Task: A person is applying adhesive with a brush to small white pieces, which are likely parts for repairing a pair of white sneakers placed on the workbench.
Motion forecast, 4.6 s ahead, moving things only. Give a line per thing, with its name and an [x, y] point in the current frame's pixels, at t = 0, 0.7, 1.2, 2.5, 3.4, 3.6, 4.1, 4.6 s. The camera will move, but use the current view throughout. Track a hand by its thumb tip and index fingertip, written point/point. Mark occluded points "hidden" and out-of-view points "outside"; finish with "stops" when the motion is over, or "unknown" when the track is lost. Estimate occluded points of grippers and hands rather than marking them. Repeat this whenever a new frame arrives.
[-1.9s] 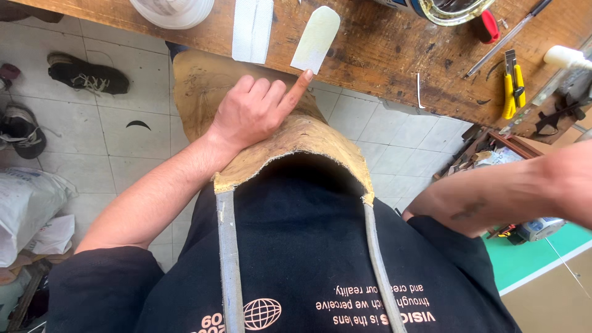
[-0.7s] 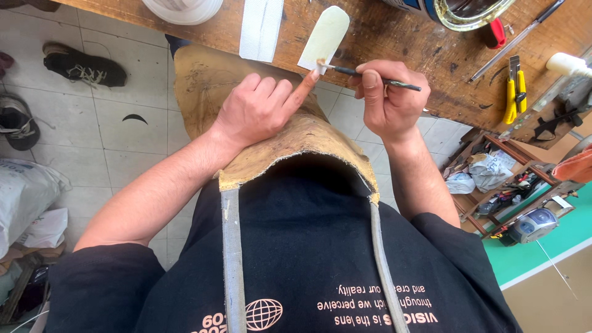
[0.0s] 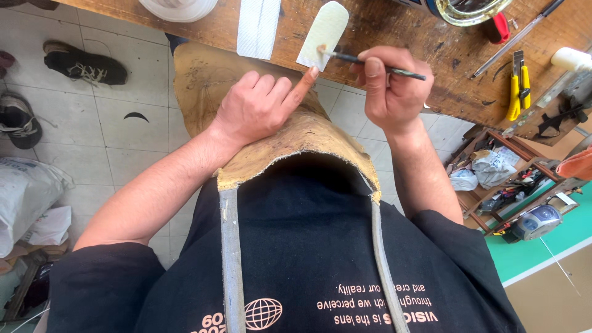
thin black-handled glue brush: [372, 63] [377, 65] [383, 65] [378, 70] [582, 13] hidden hidden hidden
right hand: [379, 61]/[370, 56] [385, 62]/[373, 57] [383, 63]/[374, 62] [377, 68]/[368, 65] outside/[577, 43] outside/[571, 1] outside unknown

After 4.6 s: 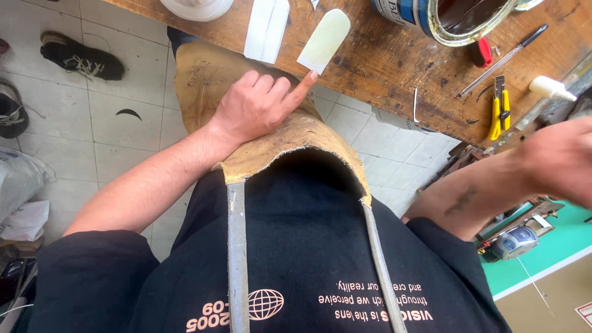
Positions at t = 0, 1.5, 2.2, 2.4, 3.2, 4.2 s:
thin black-handled glue brush: hidden [346, 85] [350, 83] [346, 86] [369, 83] [368, 85]

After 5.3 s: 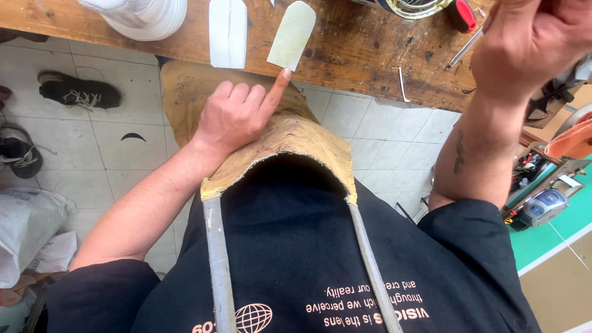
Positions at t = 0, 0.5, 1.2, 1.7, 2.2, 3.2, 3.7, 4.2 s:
thin black-handled glue brush: hidden hidden [373, 77] [347, 67] [344, 79] [335, 76] [332, 72] [344, 71]
right hand: outside/[512, 7] [520, 14]/[513, 14] [397, 96]/[385, 82] [358, 67]/[348, 63] [346, 78]/[337, 75] [343, 76]/[333, 73] [337, 74]/[325, 68] [349, 75]/[338, 71]

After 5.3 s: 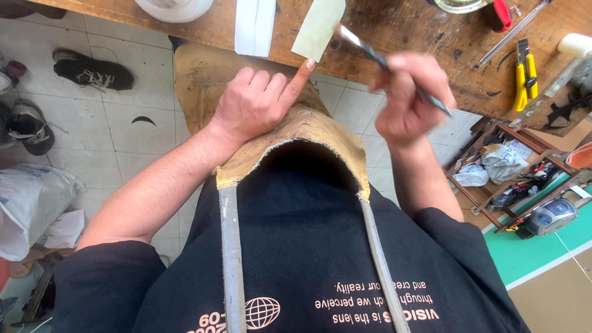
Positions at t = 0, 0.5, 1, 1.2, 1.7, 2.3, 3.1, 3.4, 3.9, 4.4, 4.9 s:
thin black-handled glue brush: [393, 70] hidden hidden hidden [513, 133] [363, 42] [354, 50] [343, 59] [338, 60] [368, 38] [372, 37]
right hand: [409, 64]/[393, 55] outside/[548, 13] [551, 6]/[531, 21] [563, 39]/[575, 36] [569, 171]/[577, 160] [373, 41]/[363, 34] [362, 49]/[350, 45] [351, 56]/[341, 56] [348, 59]/[338, 56] [382, 42]/[370, 32] [384, 40]/[373, 31]

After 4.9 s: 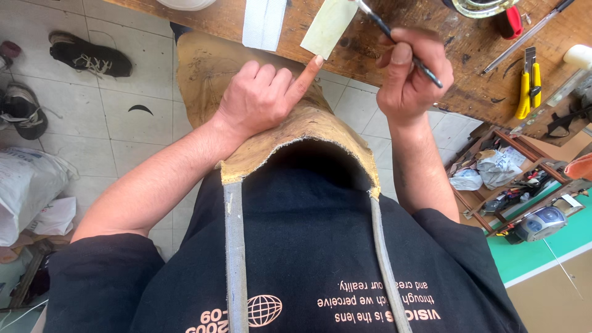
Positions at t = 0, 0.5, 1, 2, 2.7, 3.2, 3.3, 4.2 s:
thin black-handled glue brush: [395, 39] [379, 47] [393, 42] [450, 77] [442, 67] stops
white rounded patch with center seam: [264, 19] [264, 19] [264, 19] [264, 19] [265, 16] [337, 67] [325, 66] [325, 25]
left hand: [283, 74]/[318, 60] [285, 74]/[320, 59] [288, 74]/[320, 59] [302, 77]/[320, 73] [272, 57]/[265, 30] [331, 120]/[338, 93] [321, 92]/[327, 66] [319, 44]/[308, 49]
right hand: [404, 43]/[392, 33] [388, 53]/[379, 42] [403, 47]/[392, 39] [455, 69]/[440, 79] [431, 43]/[433, 64] [348, 75]/[345, 75] [344, 73]/[342, 73] [340, 35]/[343, 48]

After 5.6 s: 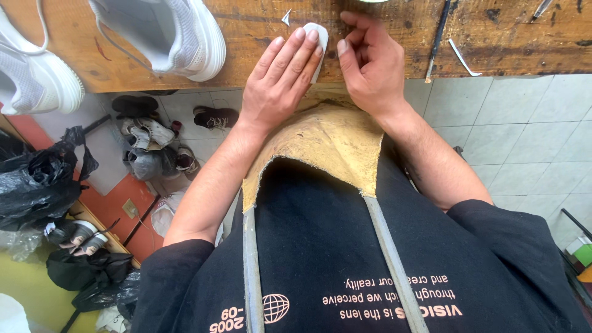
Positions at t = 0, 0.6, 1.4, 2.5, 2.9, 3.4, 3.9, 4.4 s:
white rounded patch with center seam: [315, 48] [301, 78] [310, 82] [321, 82] [320, 79] [302, 88] [261, 94] [197, 112]
left hand: [305, 72]/[321, 46] [289, 79]/[295, 68] [299, 75]/[299, 68] [328, 89]/[328, 89] [324, 90]/[325, 88] [303, 96]/[305, 90] [261, 106]/[265, 98] [195, 127]/[200, 120]
right hand: [342, 43]/[347, 18] [318, 79]/[319, 56] [327, 69]/[330, 69] [326, 68]/[332, 67] [324, 63]/[327, 60] [302, 79]/[301, 75] [256, 87]/[263, 80] [185, 108]/[194, 91]

